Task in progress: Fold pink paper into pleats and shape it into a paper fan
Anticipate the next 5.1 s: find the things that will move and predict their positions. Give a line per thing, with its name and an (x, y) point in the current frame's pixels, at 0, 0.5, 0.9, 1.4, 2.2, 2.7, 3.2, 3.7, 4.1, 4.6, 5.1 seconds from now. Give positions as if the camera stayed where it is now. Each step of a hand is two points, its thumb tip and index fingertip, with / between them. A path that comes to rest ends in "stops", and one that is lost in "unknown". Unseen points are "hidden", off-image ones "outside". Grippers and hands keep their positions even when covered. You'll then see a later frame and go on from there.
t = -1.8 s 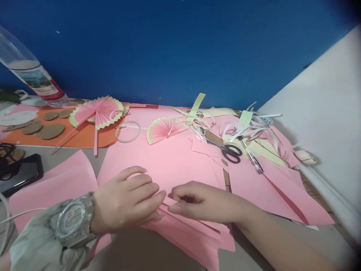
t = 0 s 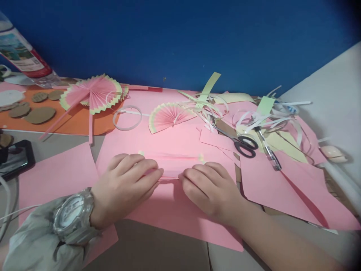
pleated pink paper with yellow-green edges: (171, 167) (171, 161) (172, 160) (177, 158) (181, 162) (174, 158) (172, 158) (170, 161) stops
left hand: (153, 176)/(160, 173) (136, 160)/(136, 154) (130, 153)/(144, 156) (145, 159)/(153, 154) (148, 182)/(151, 159) (159, 184)/(156, 169) (152, 173)/(154, 172) (154, 175)/(159, 175) (149, 178)/(155, 183) (149, 178)/(157, 183) (159, 173)/(158, 176)
right hand: (187, 180)/(182, 183) (192, 177)/(187, 183) (193, 176)/(186, 178) (192, 165)/(189, 164) (198, 164)/(193, 165) (196, 164)/(190, 165) (189, 171)/(182, 167) (181, 176)/(179, 177) (186, 180)/(179, 182) (186, 178)/(179, 181) (177, 178)/(180, 180)

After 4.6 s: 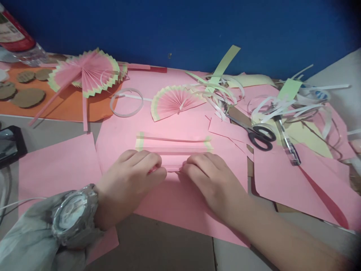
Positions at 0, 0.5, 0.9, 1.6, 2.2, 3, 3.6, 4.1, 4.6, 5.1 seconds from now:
pleated pink paper with yellow-green edges: (173, 155) (173, 155) (173, 165) (170, 176) (171, 176) (171, 180) (172, 182) (173, 185) (170, 181) (168, 173)
left hand: (151, 171)/(159, 175) (162, 166)/(160, 168) (164, 171)/(159, 174) (166, 176)/(156, 180) (155, 174)/(155, 177) (161, 179)/(155, 184) (162, 181)/(155, 189) (160, 182)/(157, 190) (162, 175)/(150, 177) (154, 161)/(142, 171)
right hand: (192, 171)/(184, 174) (182, 170)/(184, 173) (186, 170)/(186, 175) (181, 186)/(184, 178) (182, 178)/(183, 174) (185, 177)/(184, 177) (182, 180)/(182, 183) (183, 184)/(181, 190) (184, 176)/(191, 178) (190, 162)/(200, 172)

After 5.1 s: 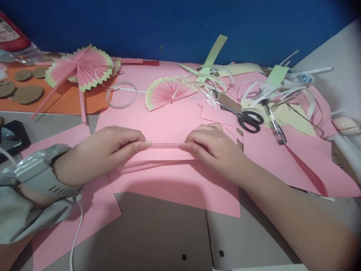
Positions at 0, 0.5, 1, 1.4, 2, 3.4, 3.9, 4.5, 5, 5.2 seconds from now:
pleated pink paper with yellow-green edges: (162, 154) (160, 152) (162, 156) (162, 174) (157, 173) (157, 175) (159, 176) (164, 180) (171, 154) (172, 147)
left hand: (149, 144)/(139, 155) (143, 136)/(132, 147) (148, 140)/(138, 149) (161, 164)/(158, 170) (159, 159)/(150, 166) (162, 159)/(151, 166) (164, 161)/(156, 168) (169, 165)/(159, 173) (156, 145)/(143, 157) (151, 139)/(144, 149)
right hand: (182, 143)/(192, 153) (188, 138)/(195, 146) (182, 147)/(186, 153) (167, 162)/(174, 165) (173, 156)/(175, 162) (173, 152)/(175, 159) (172, 156)/(177, 161) (169, 164)/(180, 170) (196, 127)/(199, 136) (199, 124)/(200, 133)

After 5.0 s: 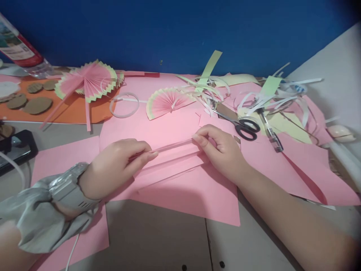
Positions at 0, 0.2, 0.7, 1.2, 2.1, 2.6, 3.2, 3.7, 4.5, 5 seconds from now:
pleated pink paper with yellow-green edges: (171, 162) (172, 155) (171, 153) (171, 152) (164, 156) (163, 166) (167, 164) (163, 166) (175, 163) (174, 158)
left hand: (156, 153)/(144, 164) (152, 148)/(145, 156) (148, 144)/(149, 150) (146, 142)/(151, 142) (145, 138)/(143, 147) (156, 155)/(156, 155) (153, 150)/(144, 159) (144, 140)/(140, 149) (162, 176)/(163, 178) (159, 164)/(156, 166)
right hand: (194, 136)/(197, 145) (197, 133)/(198, 141) (198, 133)/(199, 140) (200, 131)/(201, 139) (186, 146)/(184, 150) (179, 158)/(181, 165) (179, 151)/(190, 161) (187, 160)/(185, 169) (198, 184)/(186, 175) (199, 173)/(190, 175)

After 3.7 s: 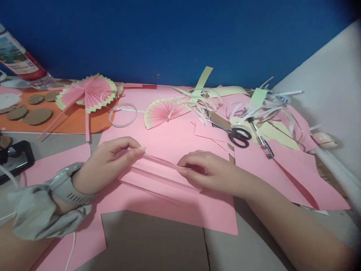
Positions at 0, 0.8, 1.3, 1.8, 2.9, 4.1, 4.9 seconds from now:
pleated pink paper with yellow-green edges: (161, 175) (172, 172) (171, 166) (173, 163) (171, 196) (172, 202) (172, 203)
left hand: (143, 150)/(138, 158) (160, 185)/(160, 187) (157, 173)/(154, 175) (156, 175)/(160, 174) (157, 181)/(164, 185) (156, 188)/(157, 192) (159, 188)/(155, 197)
right hand: (183, 169)/(182, 178) (195, 193)/(183, 184) (196, 181)/(188, 184) (195, 176)/(188, 181) (188, 186)/(180, 187) (193, 191)/(187, 196) (185, 185)/(186, 192)

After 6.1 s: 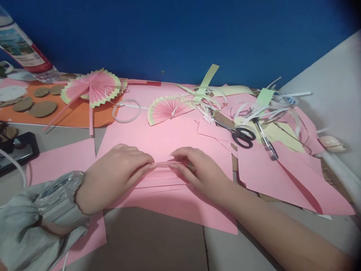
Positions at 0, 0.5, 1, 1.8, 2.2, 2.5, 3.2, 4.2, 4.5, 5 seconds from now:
pleated pink paper with yellow-green edges: (163, 173) (164, 175) (164, 171) (170, 159) (170, 160) (170, 160) (167, 152) (168, 161) stops
left hand: (155, 167)/(151, 169) (157, 171)/(154, 170) (147, 166)/(153, 166) (149, 168)/(155, 169) (157, 170)/(159, 173) (148, 165)/(149, 167) (148, 162)/(141, 162) (155, 166)/(154, 172) (151, 163)/(149, 173) (152, 165)/(145, 168)
right hand: (173, 163)/(170, 160) (174, 167)/(171, 168) (175, 164)/(173, 164) (188, 171)/(186, 173) (184, 172)/(181, 177) (191, 171)/(188, 174) (193, 160)/(197, 162) (186, 167)/(185, 172) (190, 168)/(187, 173) (185, 166)/(191, 168)

